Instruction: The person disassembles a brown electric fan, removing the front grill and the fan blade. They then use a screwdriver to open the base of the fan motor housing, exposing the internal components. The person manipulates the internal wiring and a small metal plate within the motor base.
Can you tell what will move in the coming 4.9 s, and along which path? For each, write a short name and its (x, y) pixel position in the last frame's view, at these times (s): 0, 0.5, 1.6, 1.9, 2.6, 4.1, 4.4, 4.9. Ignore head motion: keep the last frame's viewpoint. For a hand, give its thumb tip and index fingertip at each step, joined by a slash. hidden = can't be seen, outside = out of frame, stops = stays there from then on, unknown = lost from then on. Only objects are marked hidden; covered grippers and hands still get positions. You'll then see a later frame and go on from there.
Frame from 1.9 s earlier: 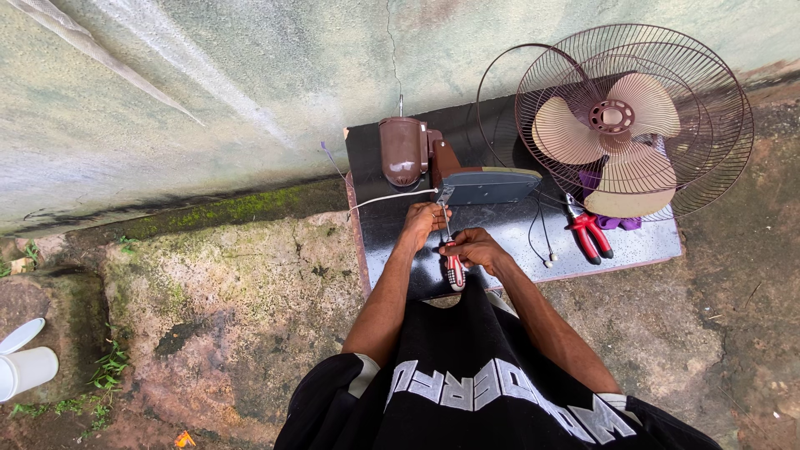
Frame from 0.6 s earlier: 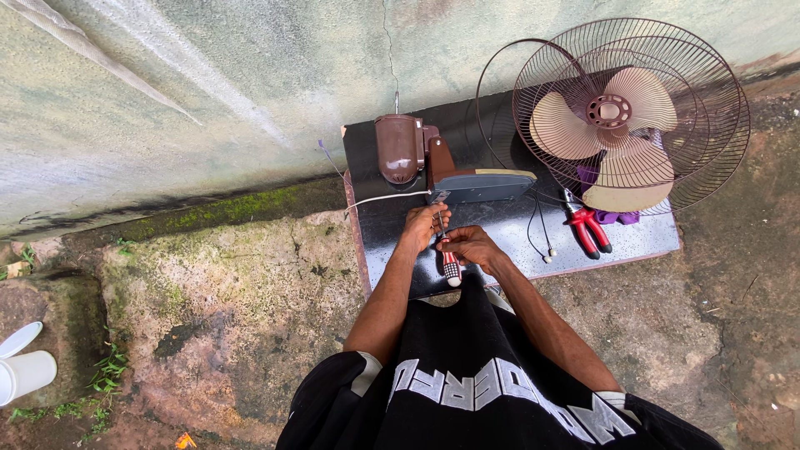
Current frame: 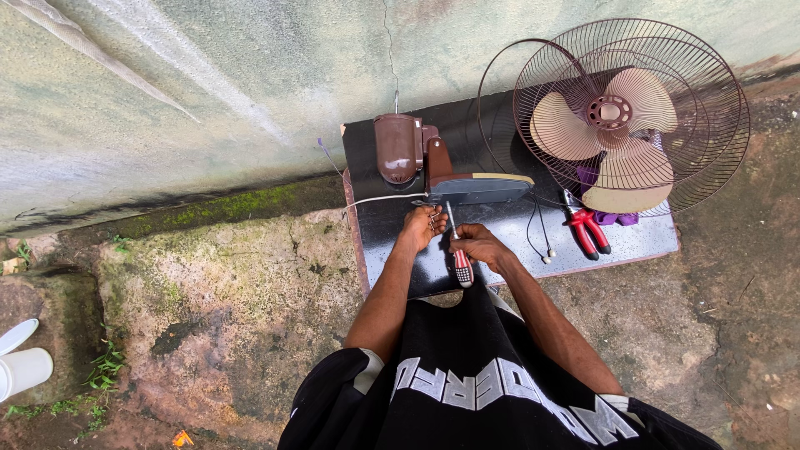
screwdriver with red and white handle: (459, 252) (470, 254) (462, 249) (456, 252) (439, 232) (439, 241) stops
small metal plate with keyhole: (424, 205) (414, 212) (414, 215) (419, 218) (417, 218) (411, 215) (412, 215) (412, 223)
left hand: (430, 207)/(441, 209) (432, 207)/(440, 210) (421, 218)/(424, 230) (417, 221)/(423, 232) (399, 223)/(406, 220) (396, 206)/(399, 202) (399, 209)/(401, 205) (389, 208)/(397, 205)
right hand: (450, 246)/(451, 244) (463, 248)/(456, 244) (447, 233)/(437, 231) (437, 233)/(432, 227) (423, 230)/(433, 220) (415, 223)/(415, 222) stops

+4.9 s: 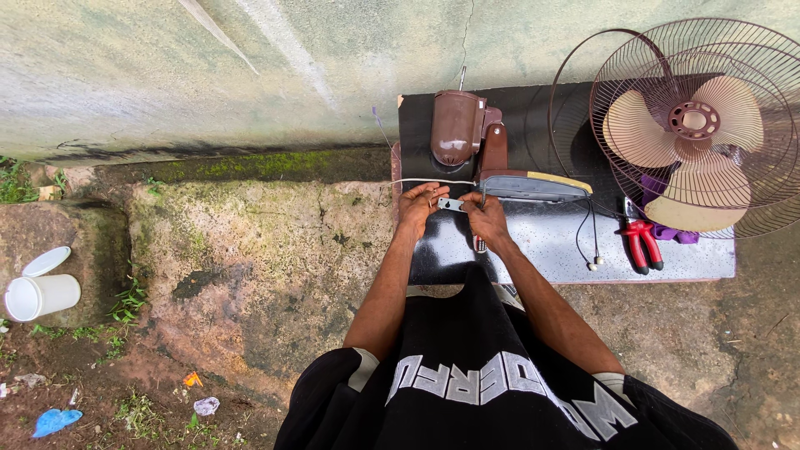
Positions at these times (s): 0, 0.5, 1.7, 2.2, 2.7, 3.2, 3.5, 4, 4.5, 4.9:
screwdriver with red and white handle: (480, 229) (479, 227) (537, 197) (545, 203) (546, 203) (543, 204) (541, 202) (535, 201) stops
small metal plate with keyhole: (452, 205) (454, 201) (498, 175) (510, 179) (510, 178) (514, 169) (512, 164) stops
left hand: (431, 187)/(439, 185) (433, 183)/(436, 190) (477, 163)/(481, 153) (494, 172)/(498, 159) (488, 175)/(500, 163) (473, 166)/(479, 165) (473, 169)/(478, 162) (486, 167)/(486, 169) (488, 170)/(491, 165) (486, 168)/(487, 160)
right hand: (463, 204)/(457, 205) (466, 200)/(459, 202) (519, 172)/(507, 174) (526, 177)/(513, 180) (530, 178)/(516, 180) (531, 175)/(520, 174) (522, 172)/(517, 170) (511, 170)/(511, 169) stops

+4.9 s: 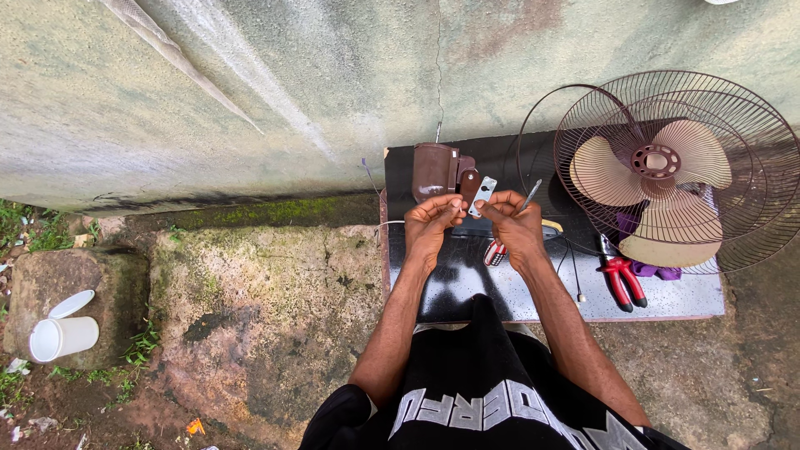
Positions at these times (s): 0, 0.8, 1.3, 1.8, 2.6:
left hand: (459, 203)/(460, 196) (466, 205)/(464, 199) (456, 202)/(458, 191) (460, 203)/(457, 192) (424, 213)/(423, 205)

